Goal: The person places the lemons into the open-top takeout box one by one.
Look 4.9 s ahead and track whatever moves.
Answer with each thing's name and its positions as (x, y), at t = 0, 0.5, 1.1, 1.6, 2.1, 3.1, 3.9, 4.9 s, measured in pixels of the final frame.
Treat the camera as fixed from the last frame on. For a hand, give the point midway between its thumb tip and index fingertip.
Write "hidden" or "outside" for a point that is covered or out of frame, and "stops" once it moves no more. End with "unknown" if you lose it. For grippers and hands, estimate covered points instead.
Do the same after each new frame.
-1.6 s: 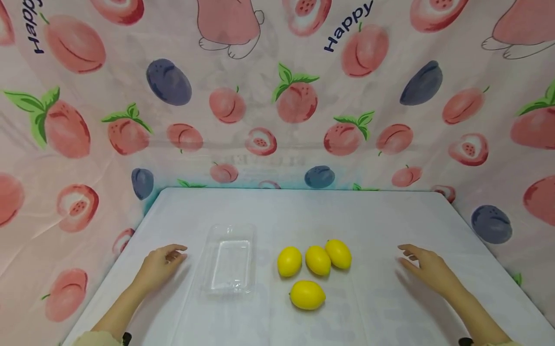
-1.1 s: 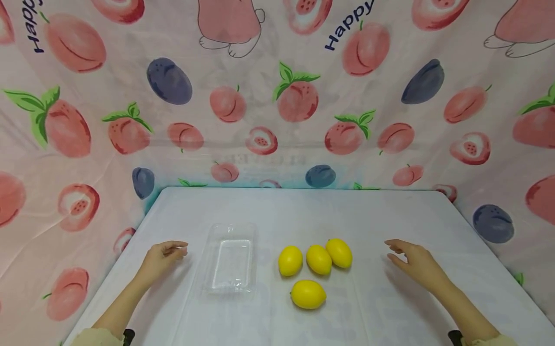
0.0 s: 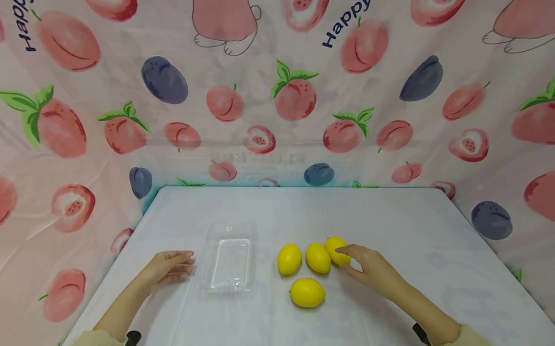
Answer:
yellow lemon: (307, 293) (307, 293) (307, 293) (306, 293) (303, 292) (289, 274) (265, 257) (234, 242)
left hand: (195, 255) (200, 257) (206, 261) (207, 261) (208, 263) (209, 259) stops
right hand: (341, 259) (320, 273) (307, 285) (303, 291) (300, 288) (286, 271) (262, 252) (234, 235)

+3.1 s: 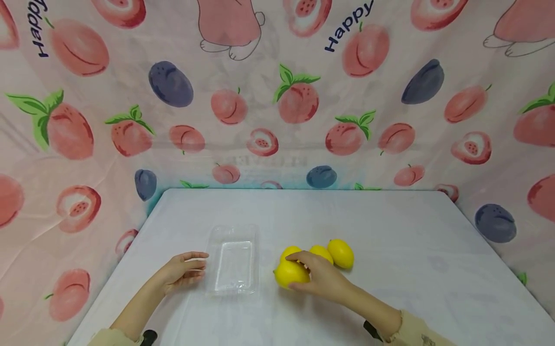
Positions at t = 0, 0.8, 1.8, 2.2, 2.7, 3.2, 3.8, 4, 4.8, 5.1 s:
yellow lemon: (291, 275) (267, 258) (237, 243) (232, 249) (231, 250) stops
right hand: (289, 272) (265, 253) (238, 236) (232, 242) (232, 241) (232, 241) (233, 240) (234, 242) (237, 251) (240, 256)

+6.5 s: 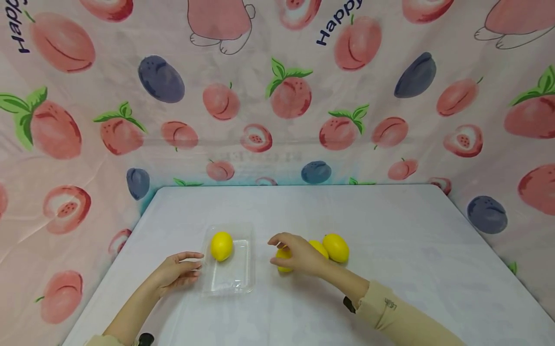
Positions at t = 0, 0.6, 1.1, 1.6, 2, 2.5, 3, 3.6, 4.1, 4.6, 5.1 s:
yellow lemon: (284, 261) (286, 259) (286, 261) (282, 263) (281, 263) (279, 259) (273, 252) (262, 247) (250, 252) (232, 261) (220, 270)
right hand: (271, 252) (282, 252) (283, 257) (279, 261) (276, 262) (276, 258) (271, 251) (259, 247) (249, 252) (230, 261) (218, 271)

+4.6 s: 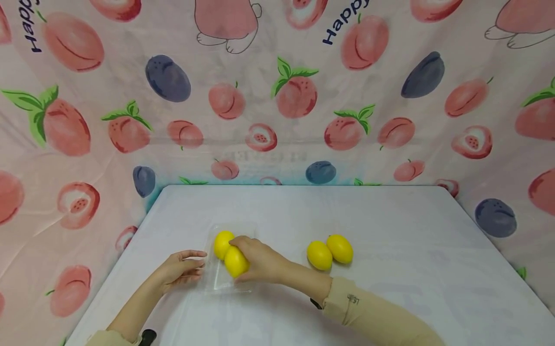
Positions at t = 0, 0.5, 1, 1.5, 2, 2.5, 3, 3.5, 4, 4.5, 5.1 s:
yellow lemon: (237, 261) (225, 270) (222, 273) stops
right hand: (234, 260) (222, 269) (219, 272) (217, 270) (216, 270) (217, 270) (218, 273) (221, 274) (227, 274) (235, 273) (244, 272)

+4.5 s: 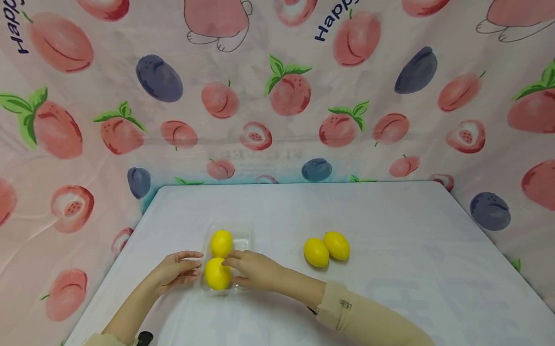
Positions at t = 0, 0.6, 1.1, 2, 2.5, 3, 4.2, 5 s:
yellow lemon: (317, 253) (317, 253) (317, 253) (317, 253) (317, 253) (312, 251) (311, 249) (301, 245)
right hand: (231, 273) (241, 272) (251, 271) (279, 254) (296, 245) (305, 246) (309, 251) (301, 245)

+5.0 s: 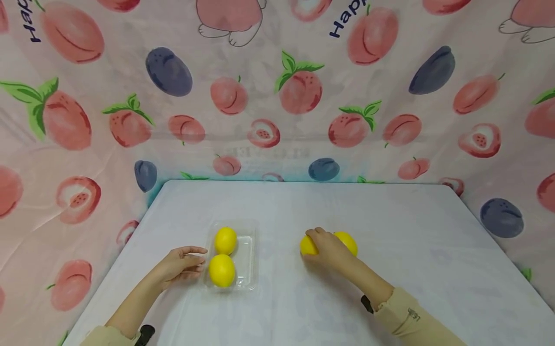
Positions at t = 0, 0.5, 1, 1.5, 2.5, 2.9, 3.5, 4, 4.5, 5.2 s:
yellow lemon: (310, 247) (306, 242) (301, 236) (289, 232) (263, 233) (252, 235) (242, 237) (239, 239) (240, 242) (241, 254)
right hand: (307, 245) (303, 236) (298, 228) (289, 224) (262, 226) (248, 228) (239, 234) (239, 240) stops

